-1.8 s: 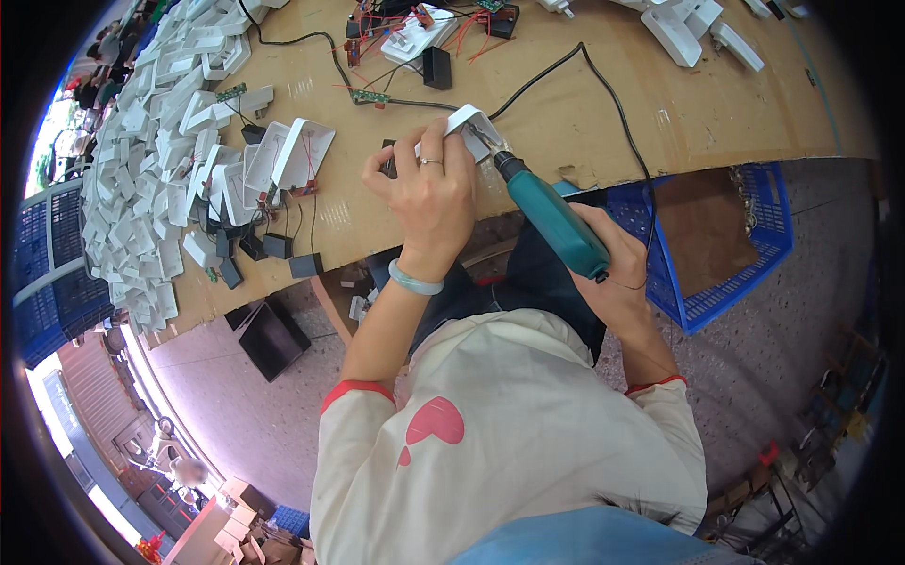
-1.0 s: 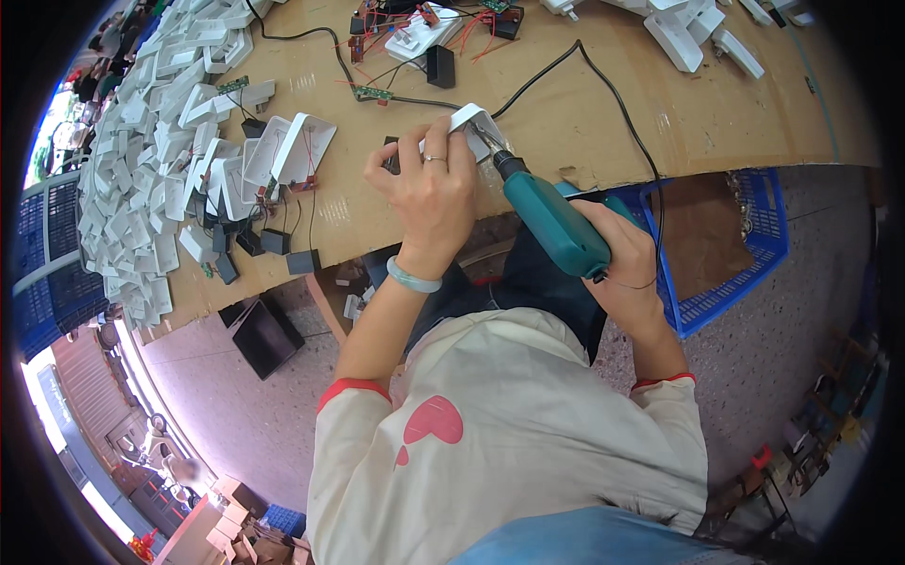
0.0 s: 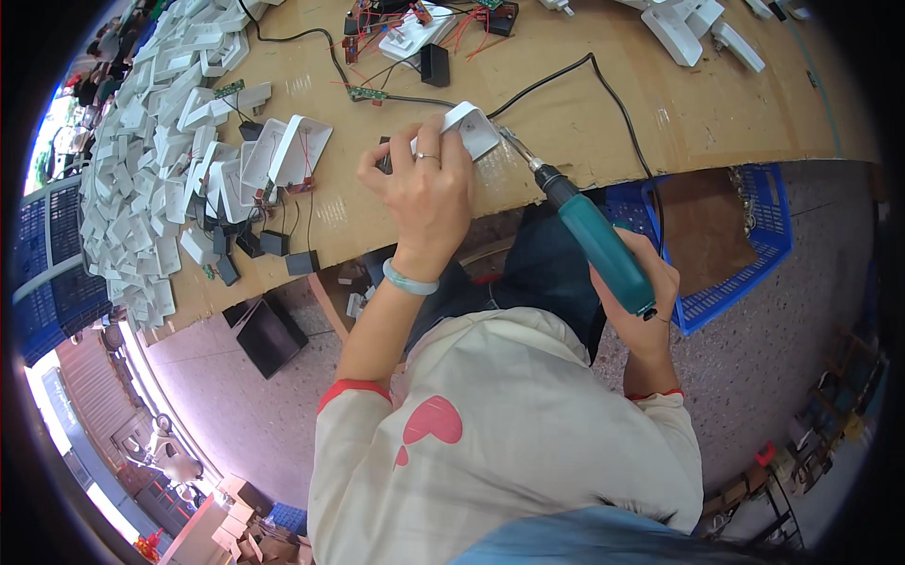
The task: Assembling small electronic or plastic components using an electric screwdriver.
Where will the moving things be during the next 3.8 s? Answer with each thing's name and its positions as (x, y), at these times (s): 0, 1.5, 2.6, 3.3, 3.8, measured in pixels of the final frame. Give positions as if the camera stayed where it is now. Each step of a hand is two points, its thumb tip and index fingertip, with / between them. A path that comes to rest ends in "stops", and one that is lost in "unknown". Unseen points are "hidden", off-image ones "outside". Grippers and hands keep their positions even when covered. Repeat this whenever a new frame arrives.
teal soldering gun: (600, 247) (631, 260) (578, 263) (554, 245) (552, 246)
white plastic housing: (467, 133) (455, 153) (462, 146) stops
left hand: (451, 149)/(448, 140) (446, 160)/(430, 156) (459, 152)/(454, 152) stops
right hand: (593, 259)/(604, 233) (604, 273)/(619, 245) (577, 278)/(585, 253) (570, 268)/(568, 230) (567, 270)/(569, 232)

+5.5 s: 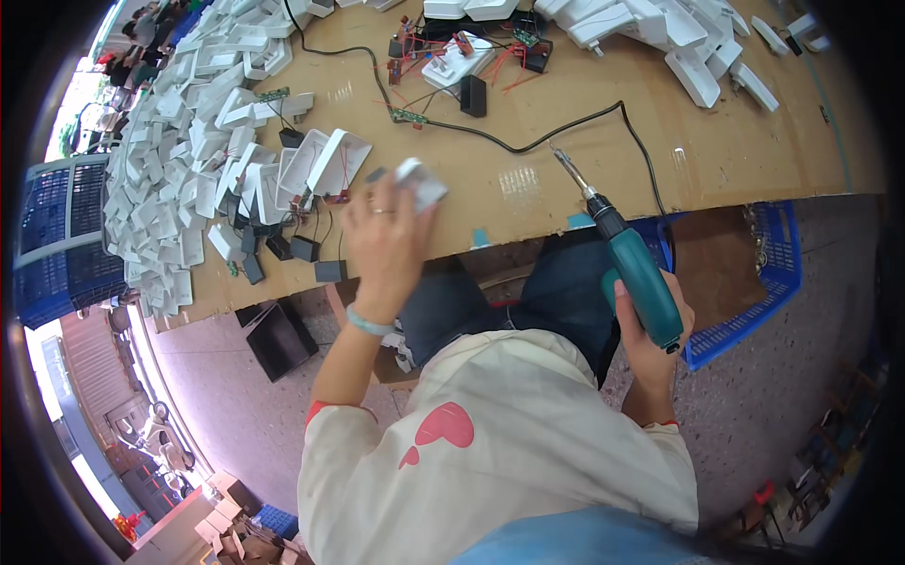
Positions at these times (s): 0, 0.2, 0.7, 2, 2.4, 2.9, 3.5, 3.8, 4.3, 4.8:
teal soldering gun: (639, 280) (630, 268) (671, 265) (696, 265) (684, 255) (674, 262) (673, 271) (646, 284) (619, 288) (618, 291)
white plastic housing: (416, 185) (343, 182) hidden (346, 198) stops
white plastic housing: hidden hidden outside (471, 181) (471, 181) (471, 181) (471, 181) (471, 181) (477, 180) (478, 180)
black battery with wired circuit board: hidden hidden hidden hidden (375, 140) (409, 93) (371, 83) (396, 249) (388, 246) (381, 243)
black battery with wired circuit board: hidden hidden hidden hidden (438, 107) (439, 106) (433, 153) stops
left hand: (439, 206)/(415, 186) (374, 195)/(343, 188) (459, 13)/outside (492, 73)/(512, 69) (338, 46)/(342, 40) (367, 17)/(371, 8) (263, 55)/(269, 50) (394, 170)/(400, 159) (447, 189)/(446, 168) (454, 208)/(452, 193)
right hand: (620, 294)/(636, 267) (611, 280)/(627, 260) (643, 270)/(661, 256) (660, 267)/(675, 260) (652, 260)/(669, 255) (644, 268)/(661, 263) (639, 276)/(658, 264) (619, 293)/(638, 272) (601, 306)/(615, 277) (598, 300)/(613, 282)

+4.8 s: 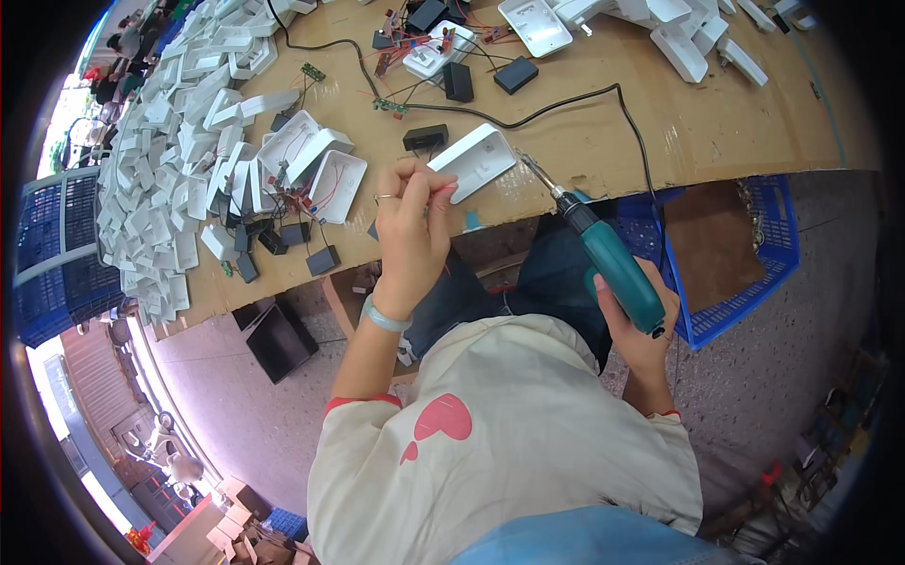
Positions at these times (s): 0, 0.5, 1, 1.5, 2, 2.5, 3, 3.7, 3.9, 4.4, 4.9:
teal soldering gun: (617, 268) (615, 267) (601, 257) (566, 245) (562, 241) (563, 244) (565, 244) (606, 270) (611, 267) (611, 271) (575, 260)
black battery with wired circuit board: (376, 230) (389, 228) (402, 227) stops
left hand: (448, 192)/(445, 177) (442, 206)/(436, 186) (475, 158)/(467, 155) (477, 161)/(468, 159) (477, 159)/(472, 162) (478, 159)/(473, 161) (478, 162)/(469, 160) (483, 194)/(460, 166) (443, 208)/(388, 175) (464, 175)/(459, 167) (480, 168)/(477, 155)
right hand: (597, 278)/(612, 260) (597, 277)/(611, 259) (590, 272)/(601, 252) (578, 266)/(582, 227) (577, 265)/(580, 227) (578, 265)/(582, 232) (580, 265)/(584, 231) (604, 282)/(611, 252) (605, 280)/(614, 253) (604, 283)/(617, 256) (584, 277)/(589, 240)

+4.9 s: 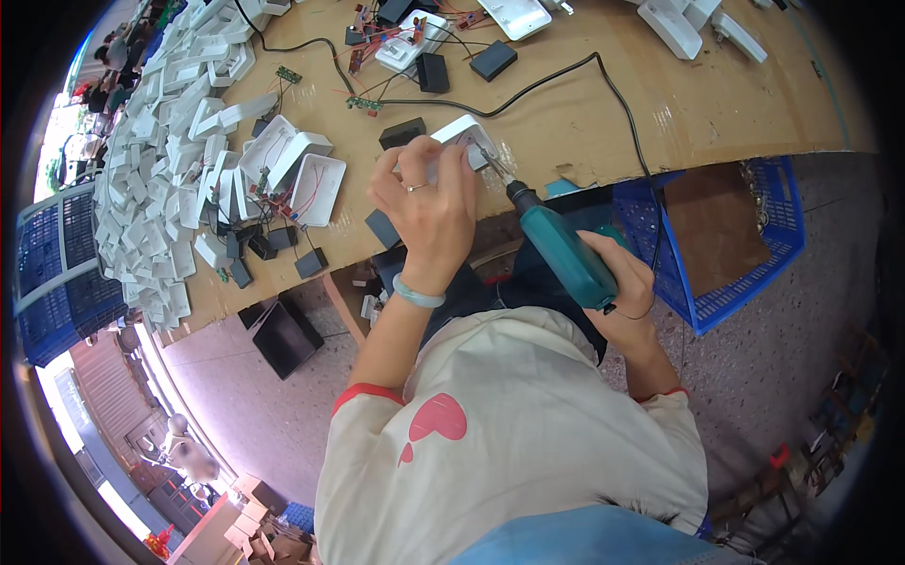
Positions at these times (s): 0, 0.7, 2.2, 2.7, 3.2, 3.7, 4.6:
teal soldering gun: (564, 253) (559, 242) (560, 247) (568, 249) (601, 256) (613, 242) (702, 219)
white plastic housing: (460, 144) (458, 146) (458, 148) (458, 147) (436, 145) (221, 172) (230, 187)
white plastic housing: (516, 14) (516, 14) (516, 14) (516, 14) (516, 14) (516, 14) (472, 139)
black battery with wired circuit board: (382, 227) (382, 228) (383, 228) (381, 228) (346, 208) (310, 189) (310, 189)
left hand: (460, 161)/(455, 148) (458, 163)/(453, 151) (457, 164)/(456, 155) (457, 164)/(456, 155) (456, 174)/(432, 151) (236, 146)/(208, 163) (497, 148)/(514, 102)
right hand: (574, 270)/(578, 232) (575, 262)/(572, 222) (572, 267)/(576, 230) (578, 270)/(579, 229) (595, 268)/(605, 240) (603, 254)/(614, 233) (661, 229)/(679, 215)

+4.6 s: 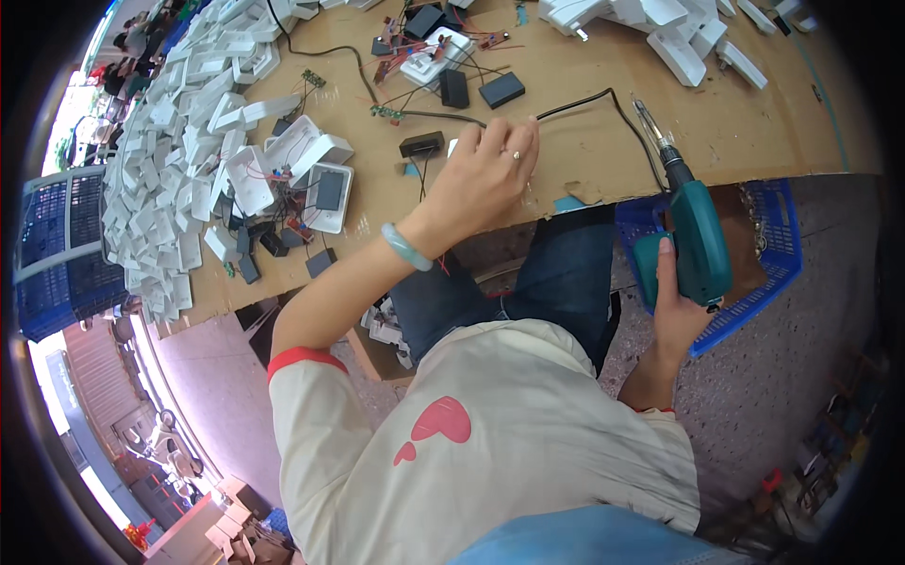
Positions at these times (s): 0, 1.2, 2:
teal soldering gun: (699, 236) (588, 280) (577, 249)
left hand: (509, 163)/(528, 120) (493, 164)/(496, 149) (493, 159)/(498, 149)
right hand: (660, 245)/(677, 232) (589, 294)/(601, 264) (584, 272)/(590, 237)

